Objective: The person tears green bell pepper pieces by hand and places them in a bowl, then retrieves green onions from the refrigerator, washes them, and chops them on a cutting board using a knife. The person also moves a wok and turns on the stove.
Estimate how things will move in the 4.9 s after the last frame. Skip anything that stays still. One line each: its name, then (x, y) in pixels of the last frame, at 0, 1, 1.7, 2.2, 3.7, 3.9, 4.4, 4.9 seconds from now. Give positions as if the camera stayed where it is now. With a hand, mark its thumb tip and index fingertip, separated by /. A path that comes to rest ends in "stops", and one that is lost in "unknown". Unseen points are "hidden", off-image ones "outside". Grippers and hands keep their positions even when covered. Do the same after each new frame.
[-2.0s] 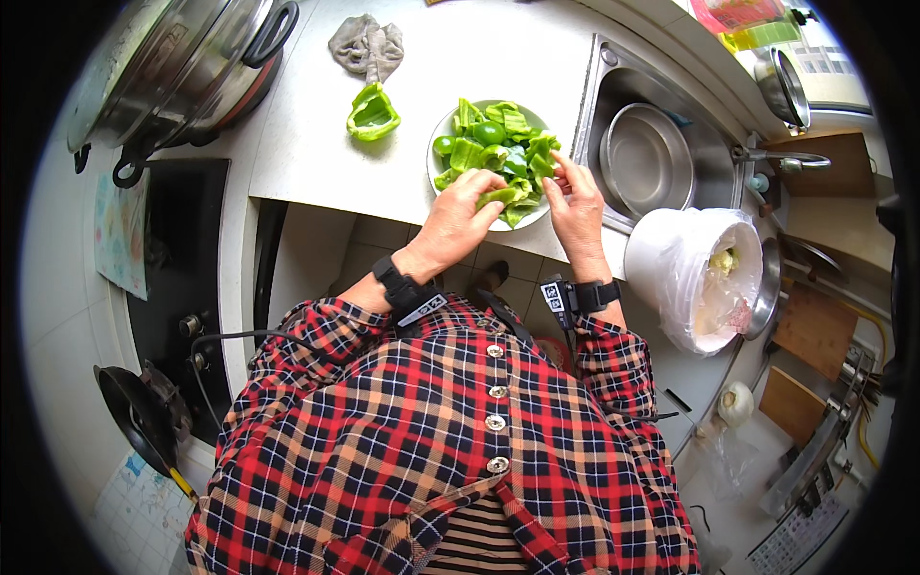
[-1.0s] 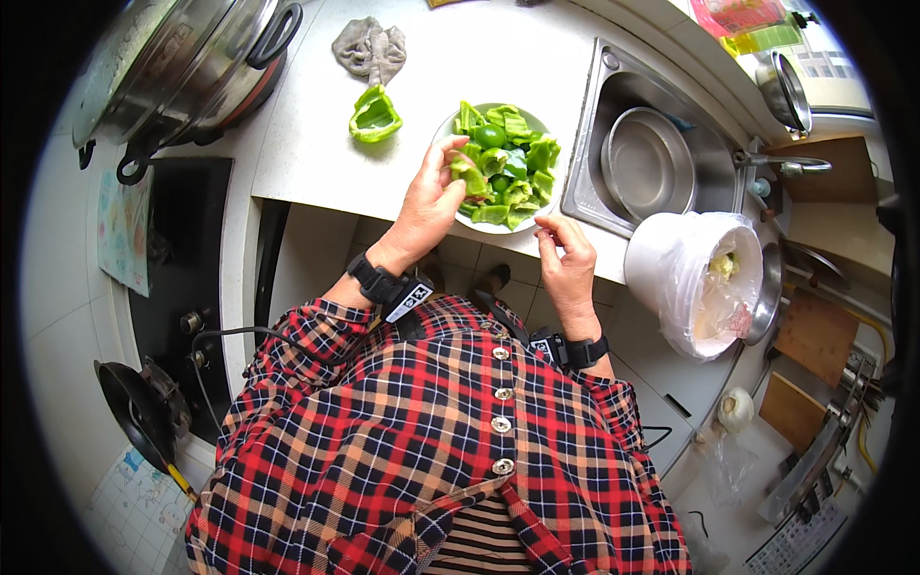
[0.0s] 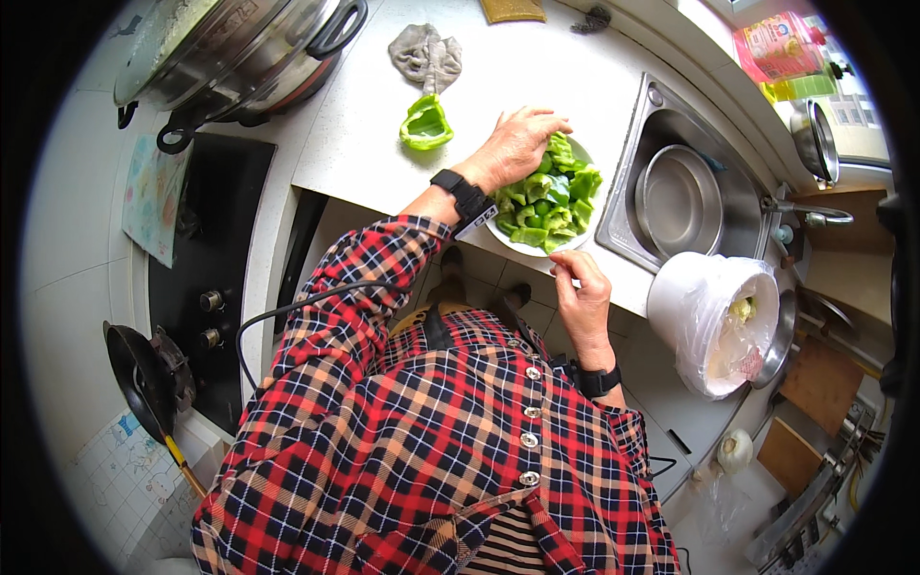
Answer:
green bell pepper half: (425, 125) (501, 168) (511, 266) (507, 259) (514, 271) (511, 272) (492, 236) (467, 212)
left hand: (546, 138)/(569, 130) (476, 176)/(471, 158) (525, 232)/(535, 246) (509, 223)/(532, 238) (513, 268)/(525, 258) (514, 272)/(525, 260) (491, 233)/(498, 216) (460, 201)/(461, 190)
right hand: (559, 266)/(556, 259) (544, 224)/(543, 208) (536, 245)/(536, 231) (579, 225)/(566, 216) (524, 264)/(521, 262) (526, 265)/(520, 262) (588, 217)/(583, 206) (577, 210)/(588, 199)

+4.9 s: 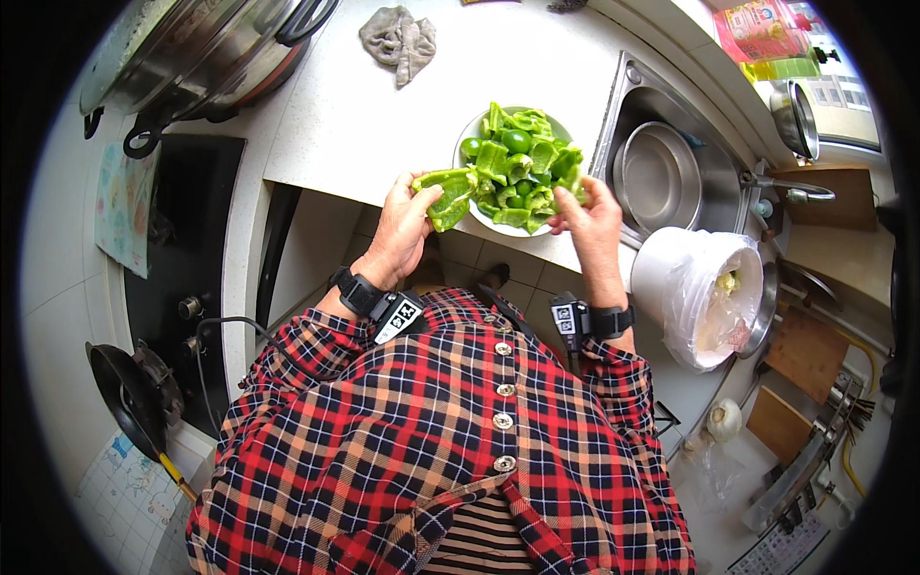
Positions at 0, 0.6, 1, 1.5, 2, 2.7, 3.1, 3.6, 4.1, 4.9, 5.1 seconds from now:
white bowl of green pepper pieces: (517, 167) (517, 167) (517, 167) (517, 167) (517, 167) (517, 167) (517, 167) (517, 167) (517, 167) (489, 204) (478, 182)
green bell pepper half: (446, 196) (478, 200) (498, 229) (491, 221) (507, 234) (469, 226) (455, 204) (474, 224) (464, 196) hidden hidden
left hand: (438, 184)/(439, 173) (469, 200)/(468, 180) (498, 221)/(506, 216) (500, 224)/(509, 213) (507, 239)/(505, 225) (469, 232)/(478, 208) (444, 207)/(445, 193) (467, 232)/(474, 218) (465, 209)/(471, 189) (427, 247)/(426, 213) (425, 229)/(422, 191)
right hand: (558, 189)/(569, 177) (520, 210)/(529, 195) (508, 221)/(510, 220) (565, 204)/(557, 206) (513, 233)/(512, 225) (555, 227)/(544, 222) (520, 169)/(532, 142) (481, 234)/(479, 217) (549, 226)/(548, 210) (519, 264)/(526, 237) (511, 244)/(512, 218)

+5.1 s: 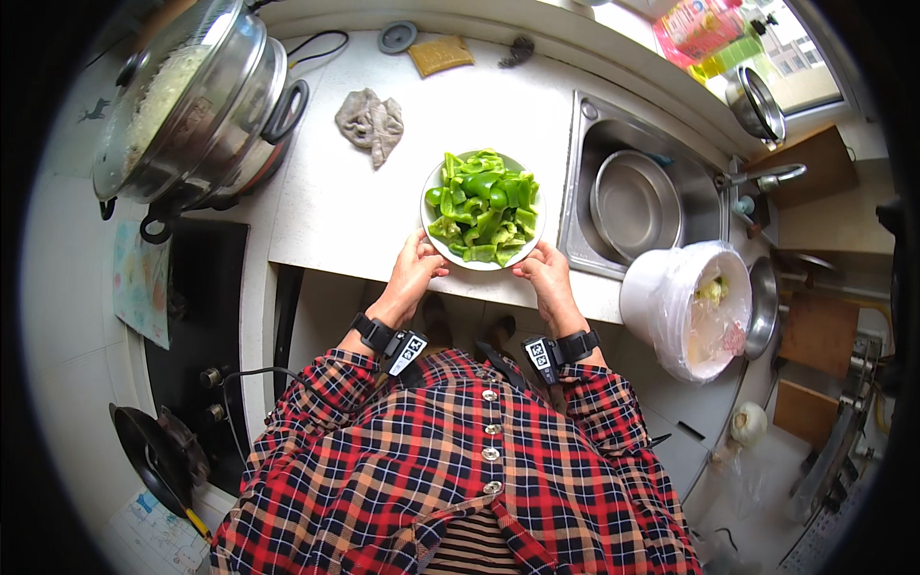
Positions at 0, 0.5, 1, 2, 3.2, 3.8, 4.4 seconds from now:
white bowl of green pepper pieces: (483, 208) (472, 156) (547, 85) stops
white waste bin with plastic liner: (689, 306) (689, 306) (689, 306) (689, 306) (648, 463) (588, 390) (631, 275)
left hand: (442, 259)/(435, 227) (436, 208)/(424, 182) (404, 226)/(448, 216) (540, 292)/(563, 298) (562, 381)/(565, 387) (513, 410)/(507, 409) (504, 406)/(498, 408)
right hand: (520, 263)/(517, 241) (516, 207)/(525, 196) (550, 242)/(516, 224) (731, 392)/(734, 382) (602, 491)/(595, 481) (558, 393)/(551, 387) (541, 381)/(540, 381)

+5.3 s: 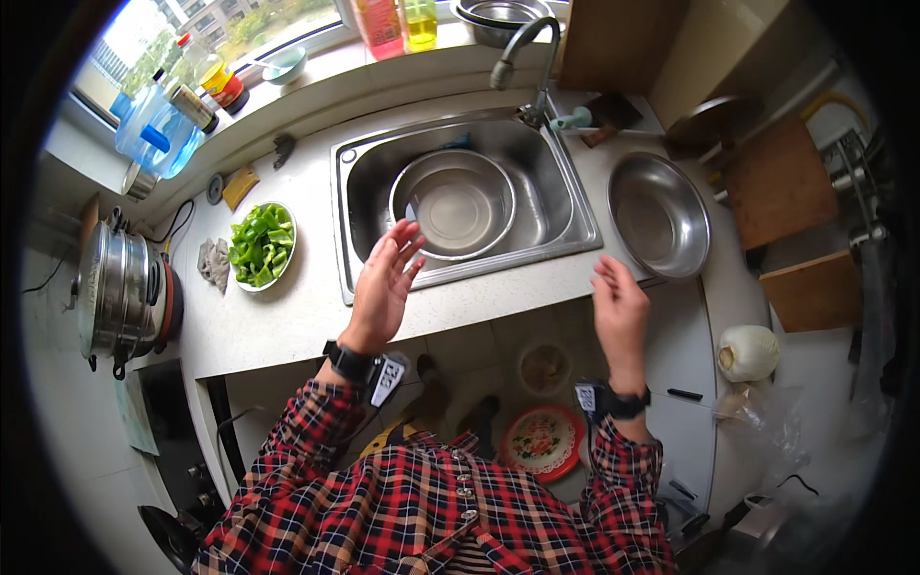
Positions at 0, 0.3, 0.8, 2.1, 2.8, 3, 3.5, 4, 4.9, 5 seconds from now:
left hand: (396, 245)/(416, 230) (395, 199)/(405, 201) (376, 214)/(403, 203) (439, 231)/(450, 231) (463, 251)/(475, 253) (445, 222)/(472, 221) (446, 253)/(467, 250) (414, 254)/(428, 249) (409, 231)/(433, 222) (408, 235)/(433, 226)
right hand: (602, 284)/(606, 264) (493, 226)/(483, 207) (484, 207)/(492, 191) (461, 224)/(451, 232) (471, 244)/(473, 255) (449, 216)/(468, 237) (446, 254)/(449, 246) (495, 227)/(500, 224) (397, 235)/(384, 232) (400, 243)/(389, 241)

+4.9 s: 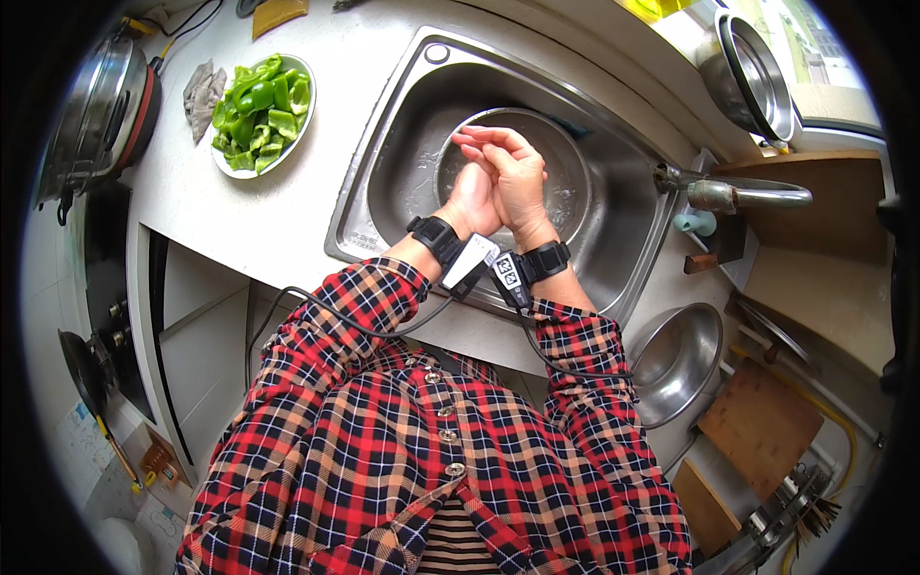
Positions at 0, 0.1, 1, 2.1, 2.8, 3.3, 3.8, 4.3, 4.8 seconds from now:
left hand: (498, 140)/(530, 151) (494, 144)/(527, 153) (493, 162)/(513, 160) (510, 251)/(521, 208) (462, 265)/(498, 208) (386, 258)/(403, 201) (180, 345)/(182, 325) (213, 460)/(212, 456) (198, 464)/(196, 460)
right hand: (490, 142)/(477, 131) (484, 150)/(473, 139) (502, 192)/(480, 187) (523, 222)/(525, 207) (482, 201)/(480, 196) (444, 189)/(448, 187) (167, 280)/(169, 255) (112, 420)/(117, 407) (100, 417)/(104, 420)

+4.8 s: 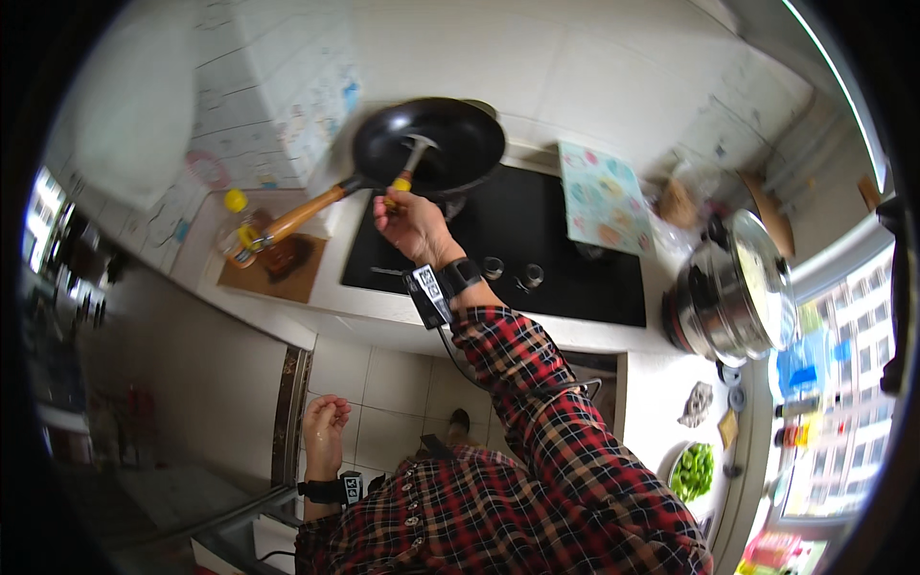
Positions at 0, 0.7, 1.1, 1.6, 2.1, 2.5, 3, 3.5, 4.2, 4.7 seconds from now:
metal spatula with yellow handle: (410, 165) (637, 423) (667, 423) (694, 393) (664, 391) stops
black wok with wooden handle: (428, 145) (428, 145) (428, 145) (428, 145) (428, 145) (417, 154) (436, 159) (761, 383) outside outside
left hand: (331, 403)/(335, 399) (393, 355)/(399, 355) (416, 366)/(420, 367) (382, 321)/(389, 323) (310, 208)/(341, 219) (321, 202)/(351, 224) (370, 287)/(392, 297) outside/(528, 569) outside outside
right hand: (392, 191)/(386, 198) (584, 458)/(582, 467) (629, 439)/(626, 450) (649, 420)/(664, 412) (338, 260)/(339, 267) (304, 219)/(310, 223) (343, 301)/(350, 299) (461, 566)/(472, 550) outside outside

